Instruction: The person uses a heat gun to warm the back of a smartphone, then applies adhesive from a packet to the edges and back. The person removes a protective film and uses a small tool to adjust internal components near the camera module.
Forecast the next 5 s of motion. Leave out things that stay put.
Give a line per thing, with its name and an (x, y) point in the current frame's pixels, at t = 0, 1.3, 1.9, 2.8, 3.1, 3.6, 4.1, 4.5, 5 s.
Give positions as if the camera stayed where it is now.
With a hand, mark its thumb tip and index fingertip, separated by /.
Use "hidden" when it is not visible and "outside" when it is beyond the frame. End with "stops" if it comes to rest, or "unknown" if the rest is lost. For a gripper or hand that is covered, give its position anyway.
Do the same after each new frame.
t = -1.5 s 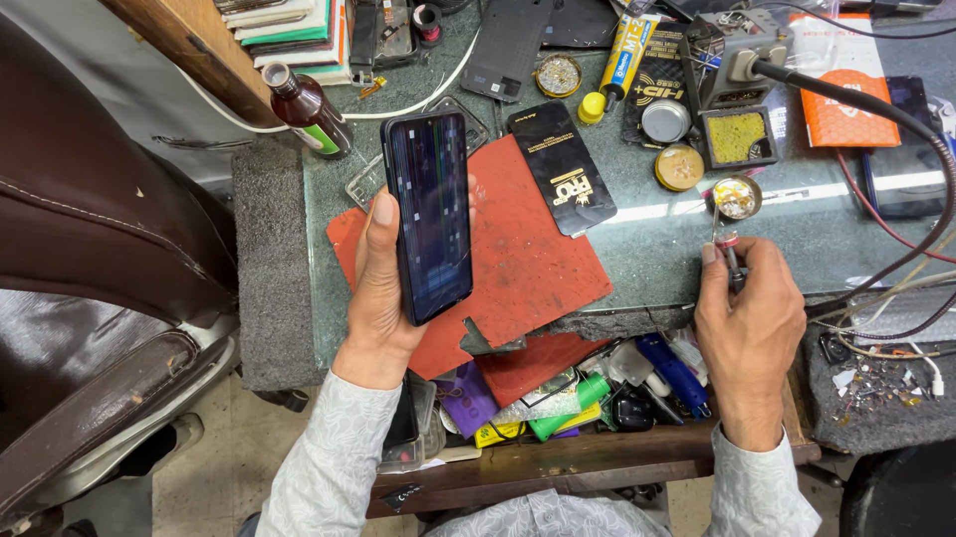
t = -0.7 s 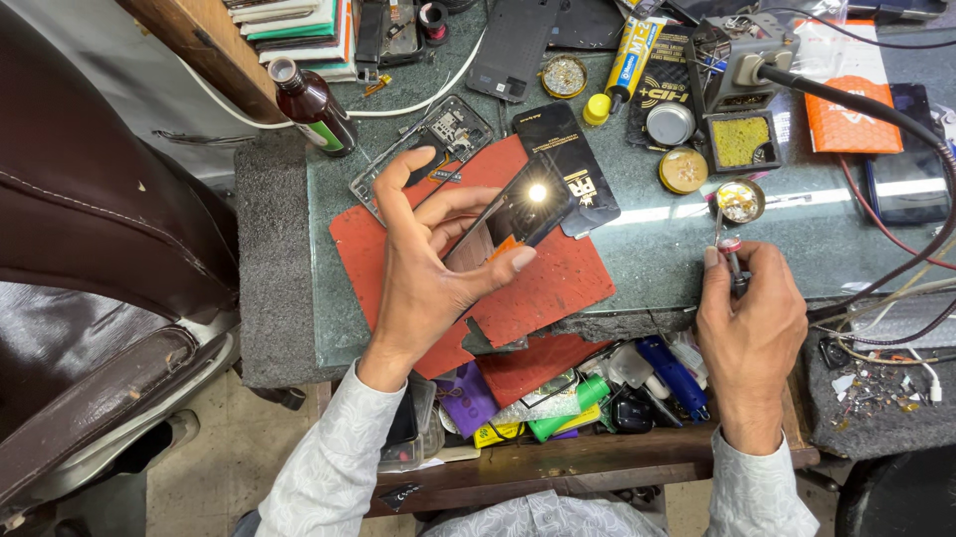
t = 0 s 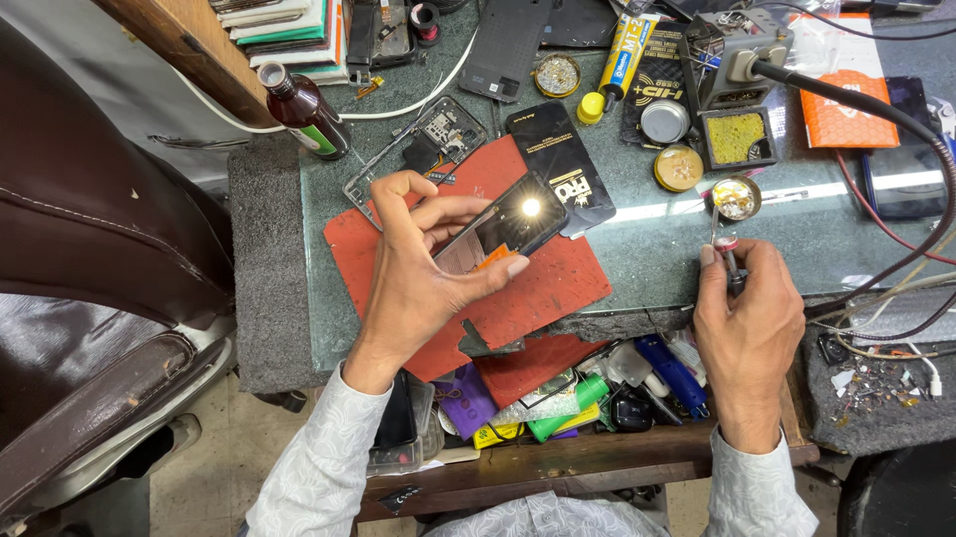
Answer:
smartphone with exposed back: (500, 231) (496, 254) (492, 255) (490, 256) (490, 257) (483, 256) (472, 256) (468, 257) (487, 259)
precision screwdriver with red cap: (730, 264) (731, 265) (730, 267) (697, 252) (677, 207) (595, 196) (537, 188) (510, 192) hidden
thin metal pry tool: (714, 233) (714, 233) (714, 233) (668, 227) (653, 221) (667, 245) (680, 268) stops
left hand: (521, 261)/(437, 191) (526, 292)/(486, 191) (522, 293)/(465, 186) (522, 291)/(464, 197) (521, 297)/(459, 195) (503, 286)/(467, 224) (495, 284)/(466, 230) (496, 284)/(466, 228) (482, 266)/(466, 235)
right hand: (711, 250)/(728, 250) (712, 250)/(731, 249) (711, 251)/(729, 253) (673, 238)/(692, 236) (670, 211)/(669, 216) (570, 212)/(583, 182) (530, 206)/(545, 152) (497, 209)/(502, 156) (496, 199)/(513, 173)

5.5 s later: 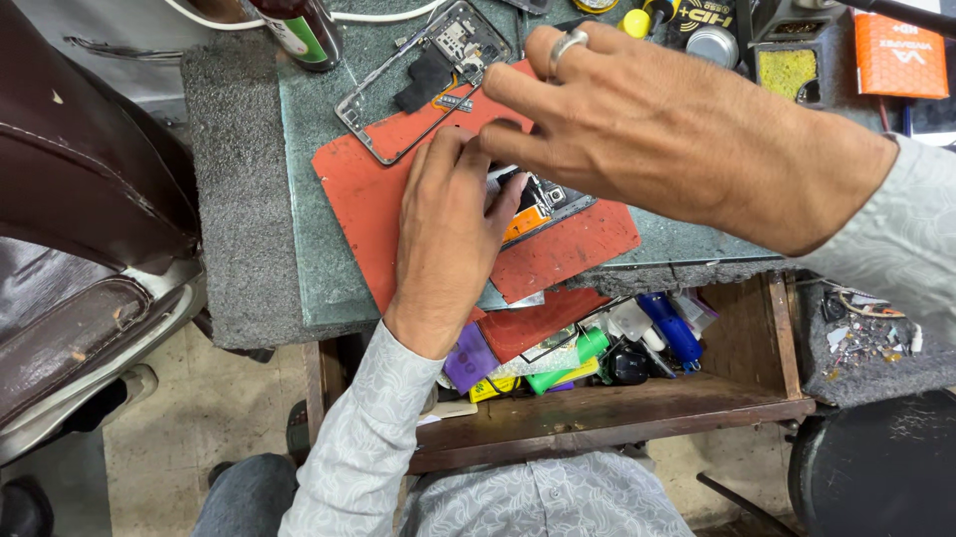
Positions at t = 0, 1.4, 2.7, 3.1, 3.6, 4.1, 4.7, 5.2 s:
precision screwdriver with red cap: hidden hidden hidden hidden hidden hidden (641, 67) (617, 75)
left hand: (521, 180)/(499, 153) (512, 173)/(502, 151) (512, 172)/(503, 144) (515, 171)/(507, 143) (514, 169)/(511, 156) (510, 163)/(512, 136) (508, 161)/(508, 140) (505, 160)/(505, 142)
right hand: (558, 141)/(506, 109) (561, 149)/(538, 121) (567, 150)/(546, 120) (596, 150)/(570, 127) (620, 165)/(576, 134) (625, 157)/(581, 129) (629, 86)/(645, 20) (608, 88)/(624, 24)

